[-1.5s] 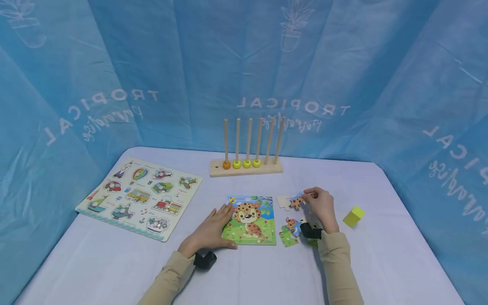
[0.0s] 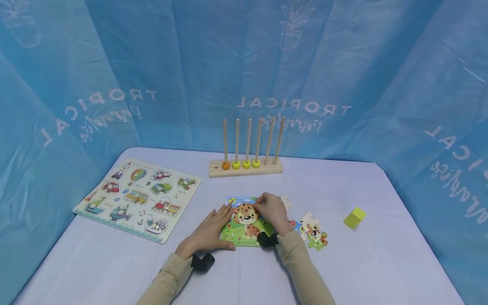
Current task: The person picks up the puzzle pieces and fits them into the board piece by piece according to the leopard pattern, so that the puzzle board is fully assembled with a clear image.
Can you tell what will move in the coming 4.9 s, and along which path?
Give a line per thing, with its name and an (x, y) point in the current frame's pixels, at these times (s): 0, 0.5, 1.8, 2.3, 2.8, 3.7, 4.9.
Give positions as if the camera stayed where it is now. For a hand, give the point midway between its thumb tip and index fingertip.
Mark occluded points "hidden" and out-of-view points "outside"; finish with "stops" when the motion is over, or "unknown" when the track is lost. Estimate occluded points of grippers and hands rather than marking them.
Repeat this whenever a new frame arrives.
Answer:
sky and branch puzzle piece: (286, 202) (284, 202) (278, 198) (267, 201) stops
right hand: (250, 204) (276, 199) (269, 194) (265, 194) (259, 200) (260, 201) (299, 215)

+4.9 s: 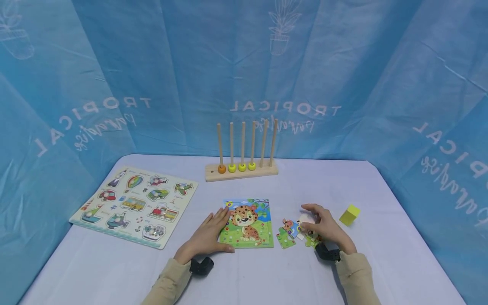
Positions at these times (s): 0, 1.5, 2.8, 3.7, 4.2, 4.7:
sun corner puzzle piece: (292, 227) (236, 205) (233, 207) stops
right hand: (295, 214) (237, 198) (231, 208) (237, 200) (285, 193) (301, 214)

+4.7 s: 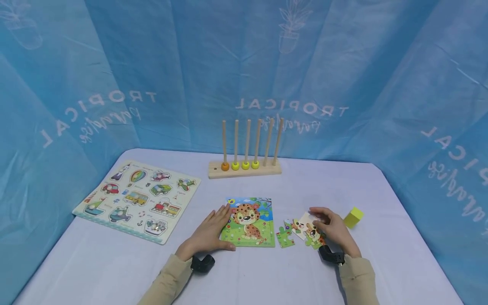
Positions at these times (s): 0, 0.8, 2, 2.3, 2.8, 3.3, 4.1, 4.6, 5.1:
blue and green puzzle piece: (307, 219) (307, 220) (306, 218) (306, 216) (309, 216) (308, 216) (267, 210) (264, 215) (264, 217)
right hand: (304, 215) (299, 215) (297, 214) (298, 212) (300, 213) (298, 219) (263, 201) (252, 215) (256, 219)

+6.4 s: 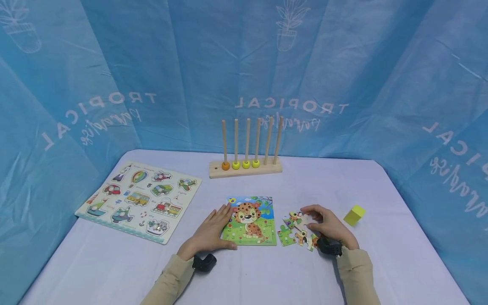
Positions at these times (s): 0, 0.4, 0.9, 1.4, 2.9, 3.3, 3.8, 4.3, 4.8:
leopard tail and grass puzzle piece: (300, 233) (303, 234) (302, 235) (302, 219) (265, 234) stops
leopard cheek and grass puzzle piece: (293, 219) (290, 209) (290, 209) (290, 209) (290, 209) (290, 209) (294, 208) (296, 207) (284, 200)
right hand: (298, 218) (300, 217) (295, 231) (294, 215) (254, 222) (255, 219) (287, 206) (288, 204) (280, 196)

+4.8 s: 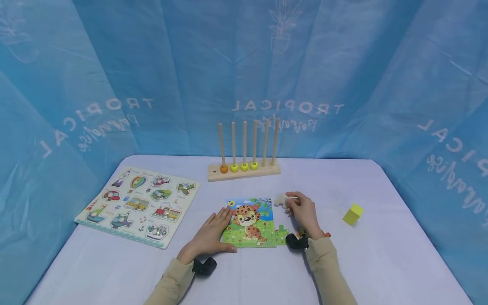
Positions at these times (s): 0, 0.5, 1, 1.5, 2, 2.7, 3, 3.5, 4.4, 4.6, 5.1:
leopard cheek and grass puzzle piece: (283, 201) (239, 216) (237, 218) stops
green grass corner puzzle piece: (281, 236) (281, 236) (281, 236) (281, 236) (281, 236) (281, 236) (281, 236) (279, 235) (276, 222) (258, 221) (235, 232)
right hand: (279, 198) (239, 216) (235, 223) (232, 223) (234, 224) (234, 221) (237, 217) (277, 229) (276, 218) (258, 218) (235, 227)

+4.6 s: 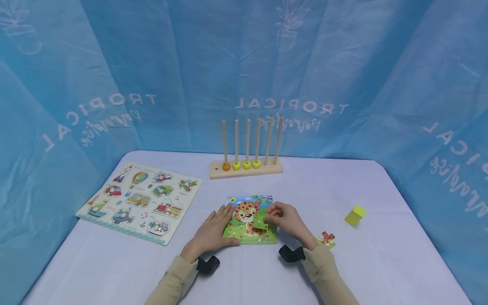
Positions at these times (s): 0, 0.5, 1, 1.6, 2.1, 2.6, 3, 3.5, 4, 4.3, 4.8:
green grass corner puzzle piece: (261, 220) (237, 230) (235, 232) stops
leopard face puzzle piece: (307, 238) (307, 238) (307, 238) (307, 238) (307, 238) (307, 238) (307, 238) (307, 238) (284, 225) (291, 216) (273, 208)
leopard body puzzle piece: (326, 240) (326, 240) (326, 240) (326, 240) (326, 240) (326, 240) (321, 242) (301, 216) (299, 223) (305, 215) (286, 208)
right hand: (260, 216) (236, 225) (233, 226) (234, 226) (242, 220) (311, 221) (303, 236) (286, 217) (287, 227) (290, 220) (268, 203)

